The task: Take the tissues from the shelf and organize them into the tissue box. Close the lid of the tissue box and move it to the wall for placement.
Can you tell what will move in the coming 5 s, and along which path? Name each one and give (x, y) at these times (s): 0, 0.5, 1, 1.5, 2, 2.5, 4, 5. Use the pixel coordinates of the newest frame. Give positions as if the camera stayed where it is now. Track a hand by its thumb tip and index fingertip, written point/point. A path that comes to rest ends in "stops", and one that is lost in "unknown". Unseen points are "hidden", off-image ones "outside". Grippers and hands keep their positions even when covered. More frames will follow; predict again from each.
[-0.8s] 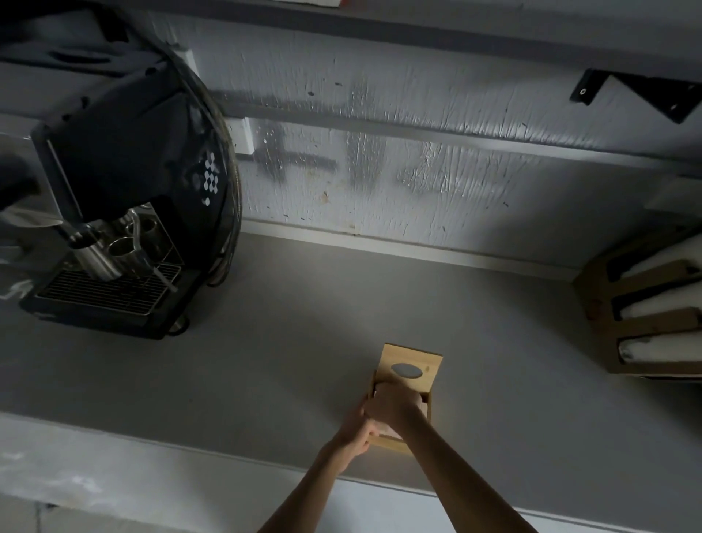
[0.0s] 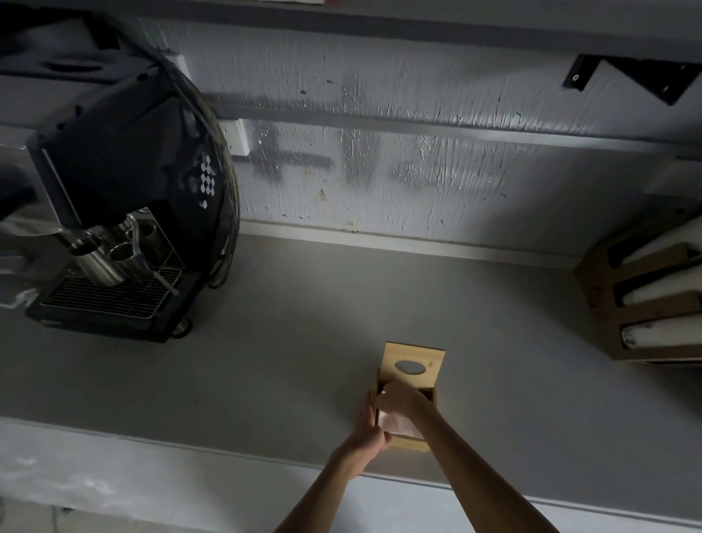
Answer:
wooden tissue box with hinged lid: (407, 412) (407, 412) (407, 412) (407, 412) (406, 412) (405, 409) (405, 410) (414, 394)
left hand: (392, 433)/(379, 388) (388, 403)/(400, 410) (381, 400)/(379, 409) (377, 335)/(377, 353) (395, 365)/(389, 365) (389, 418)/(394, 391) (379, 408)/(374, 409) (389, 409)/(399, 399)
right hand: (377, 401)/(380, 412) (395, 402)/(395, 390) (421, 417)/(425, 392) (452, 368)/(443, 370) (441, 379)/(432, 385) (432, 420)/(435, 395) (462, 427)/(443, 417) (438, 412)/(434, 396)

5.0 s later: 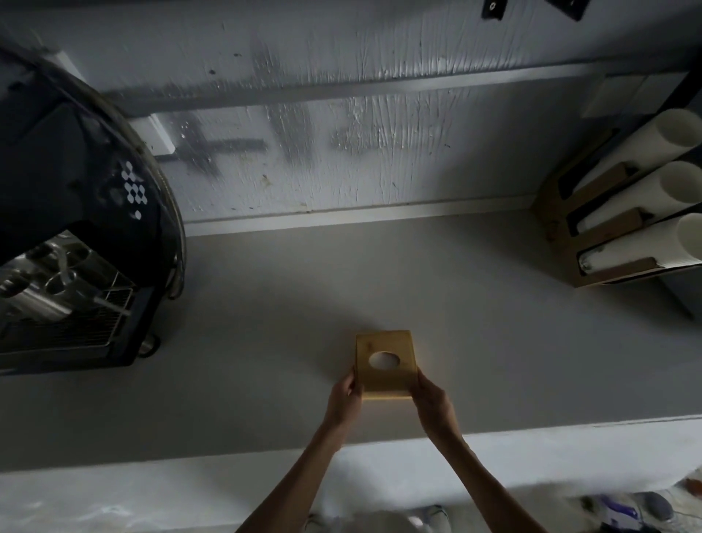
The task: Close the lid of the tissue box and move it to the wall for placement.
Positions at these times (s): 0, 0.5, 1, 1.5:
wooden tissue box with hinged lid: (386, 365) (442, 271) (450, 218) (443, 221)
left hand: (364, 384)/(374, 372) (427, 284)/(428, 274) (438, 223)/(441, 222) (427, 231)/(433, 228)
right hand: (410, 377)/(403, 363) (469, 281)/(464, 269) (470, 224)/(463, 219) (464, 229)/(461, 219)

